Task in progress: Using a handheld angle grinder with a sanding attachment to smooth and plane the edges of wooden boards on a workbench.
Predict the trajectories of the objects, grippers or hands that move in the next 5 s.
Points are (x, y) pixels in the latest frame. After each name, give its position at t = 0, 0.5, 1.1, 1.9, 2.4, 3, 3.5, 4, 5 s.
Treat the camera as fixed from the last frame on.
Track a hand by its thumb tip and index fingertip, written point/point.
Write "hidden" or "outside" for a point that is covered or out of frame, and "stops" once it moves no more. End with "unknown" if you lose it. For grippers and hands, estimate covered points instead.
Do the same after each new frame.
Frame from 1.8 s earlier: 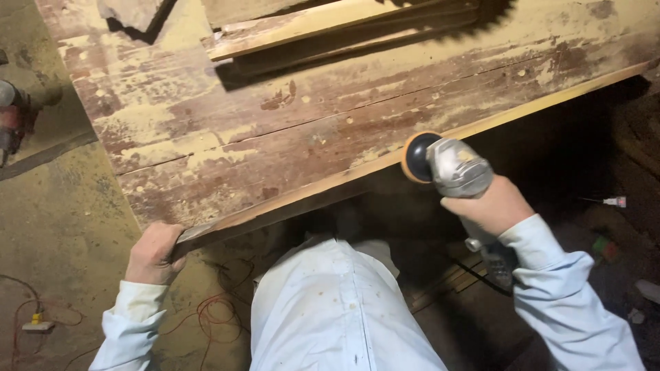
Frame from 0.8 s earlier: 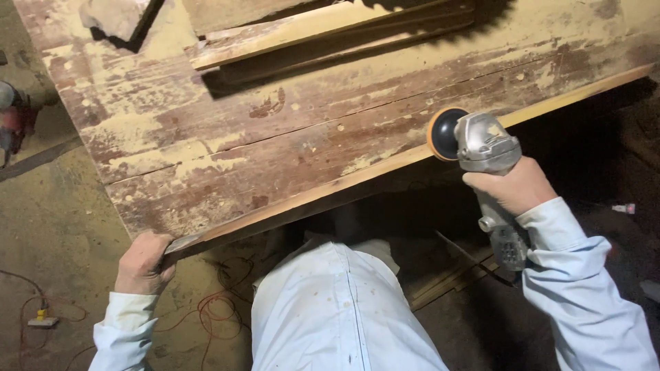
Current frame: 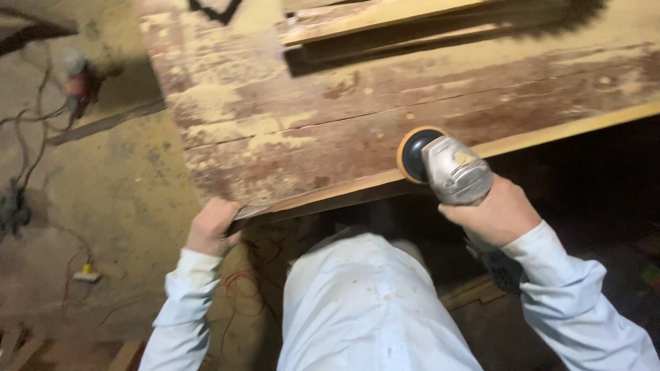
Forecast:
angle grinder with orange sanding pad: (459, 183) (309, 231) (506, 190) outside outside (651, 219) (506, 180) (636, 152) outside
long wooden board with dark ends: (485, 153) (482, 150) (482, 150) (475, 132) (498, 123) (484, 142) (468, 141) (475, 142) (448, 151)
left hand: (241, 222)/(242, 210) (242, 227)/(242, 206) (230, 221)/(236, 207) (237, 207)/(223, 183) (358, 160)/(376, 129) (357, 170)/(350, 177) (333, 190)/(342, 172) (348, 171)/(345, 175) (329, 179)/(330, 178)
right hand: (435, 212)/(461, 190) (325, 263)/(343, 230) (483, 217)/(505, 203) outside outside (616, 238)/(626, 238) (518, 211)/(527, 192) (629, 177)/(629, 166) outside

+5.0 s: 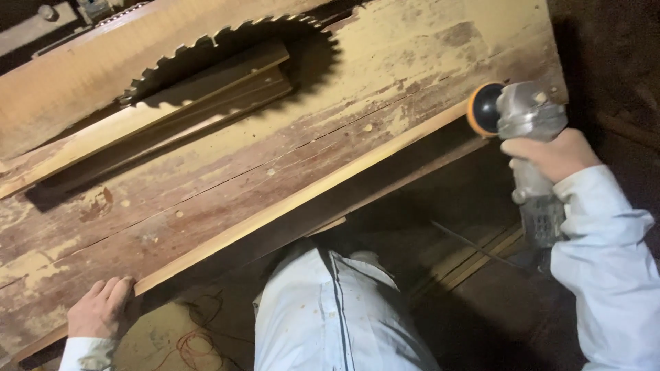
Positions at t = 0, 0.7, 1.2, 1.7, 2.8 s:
angle grinder with orange sanding pad: (530, 139) (316, 237) (332, 227) (499, 155) (316, 232)
long wooden board with dark ends: (284, 208) (274, 213) (277, 208) (277, 206) (269, 214)
right hand: (505, 148)/(513, 151) (309, 271)/(327, 239) (327, 262)/(344, 238) (477, 171)/(488, 166) (311, 268)/(325, 241)

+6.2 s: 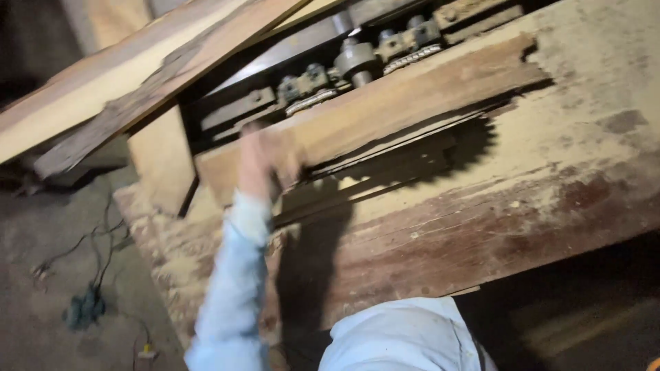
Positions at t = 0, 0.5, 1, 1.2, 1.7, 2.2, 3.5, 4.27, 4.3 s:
angle grinder with orange sanding pad: hidden outside outside (650, 350) outside (406, 333) (537, 265) (429, 311) (440, 304)
short pale yellow wooden strip: hidden (395, 232) (436, 256) (423, 255) (418, 270) (419, 265) stops
left hand: (285, 143)/(272, 154) (356, 263)/(345, 242) (366, 300)/(349, 280) (325, 314)/(313, 296) (326, 319)/(317, 315) (322, 317)/(319, 307) stops

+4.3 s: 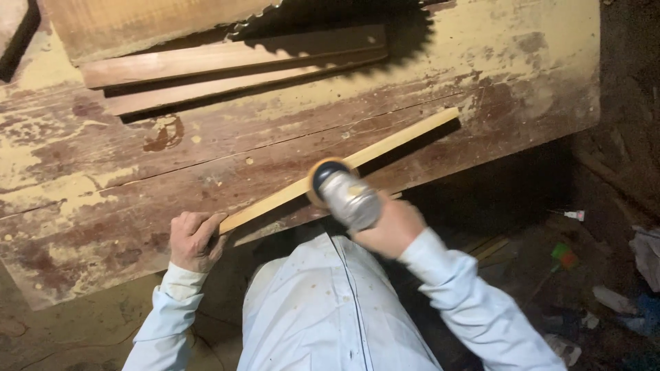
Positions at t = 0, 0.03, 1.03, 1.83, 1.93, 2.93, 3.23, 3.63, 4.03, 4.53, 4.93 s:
angle grinder with orange sanding pad: (353, 204) (364, 197) (362, 192) (246, 245) (243, 248) (488, 151) (430, 186) (398, 208) (350, 205) (402, 150) (465, 121)
short pale yellow wooden strip: (345, 165) (342, 169) (333, 170) (328, 171) (330, 169) (329, 168) (340, 170) (335, 164) (333, 151) stops
left hand: (225, 233)/(223, 218) (225, 234)/(224, 219) (209, 230)/(207, 218) (212, 235)/(213, 214) (213, 237)/(213, 215) (213, 232)/(208, 219) (218, 246)/(213, 222) (212, 227)/(216, 221) (230, 228)/(212, 208) stops
right hand: (348, 234)/(368, 210) (357, 228)/(378, 205) (352, 223)/(362, 193) (244, 277)/(276, 243) (249, 282)/(275, 249) (469, 159)/(480, 156) (416, 211)/(427, 202) (382, 242)/(404, 216) (342, 231)/(359, 210) (386, 178)/(406, 165) (438, 137)/(459, 133)

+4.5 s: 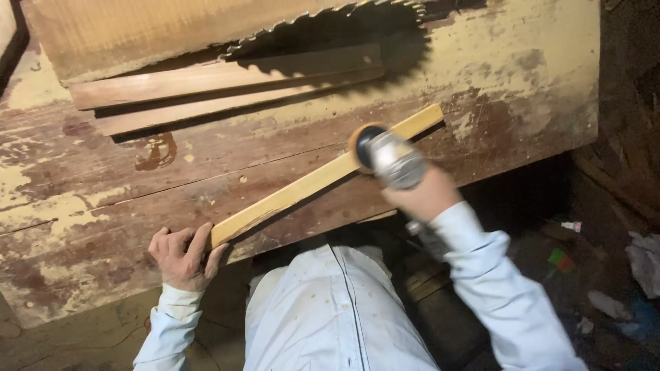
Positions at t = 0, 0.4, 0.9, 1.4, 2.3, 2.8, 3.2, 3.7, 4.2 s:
angle grinder with orange sanding pad: (397, 170) (462, 141) (339, 196) (301, 216) (404, 168) (278, 224) (239, 244) (295, 220) (408, 173)
short pale yellow wooden strip: (330, 173) (327, 174) (323, 176) (319, 177) (326, 174) (313, 179) stops
left hand: (224, 246)/(209, 228) (223, 245)/(208, 227) (223, 244)/(207, 227) (213, 249)/(198, 232) (212, 249)/(197, 232) (189, 266)/(175, 239) (160, 253)/(146, 231) (176, 248)/(168, 228) (184, 246)/(185, 230)
right hand: (380, 199)/(401, 184) (433, 157)/(455, 151) (320, 228)/(347, 201) (294, 250)/(319, 220) (391, 191)/(402, 180) (261, 264)/(296, 223) (225, 282)/(260, 244) (280, 258)/(308, 222) (389, 187)/(402, 180)

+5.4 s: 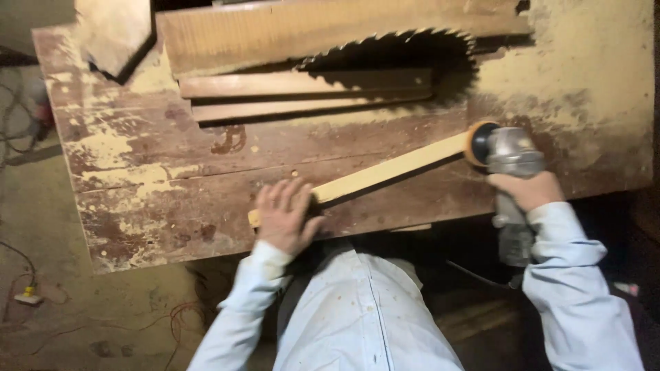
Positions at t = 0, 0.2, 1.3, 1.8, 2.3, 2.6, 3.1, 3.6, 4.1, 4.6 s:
angle grinder with orange sanding pad: (513, 170) (561, 181) hidden hidden hidden (554, 255) (569, 262) (472, 263) (352, 244) (443, 268)
short pale yellow wooden strip: (373, 176) (376, 176) outside outside outside outside hidden hidden hidden hidden
short tan wooden strip: (306, 82) (306, 82) (306, 82) (306, 82) (306, 82) (341, 116) (391, 177) (374, 186) (370, 186) (350, 181)
left hand: (318, 215)/(306, 187) (328, 197)/(327, 190) (187, 20)/outside outside (258, 88)/(247, 57) (259, 118)/(261, 101) (329, 208)/(307, 207) (260, 226)/(261, 214) (262, 228)/(262, 216) (243, 223)/(245, 242)
right hand: (489, 182)/(503, 181) (539, 187)/(542, 192) unknown

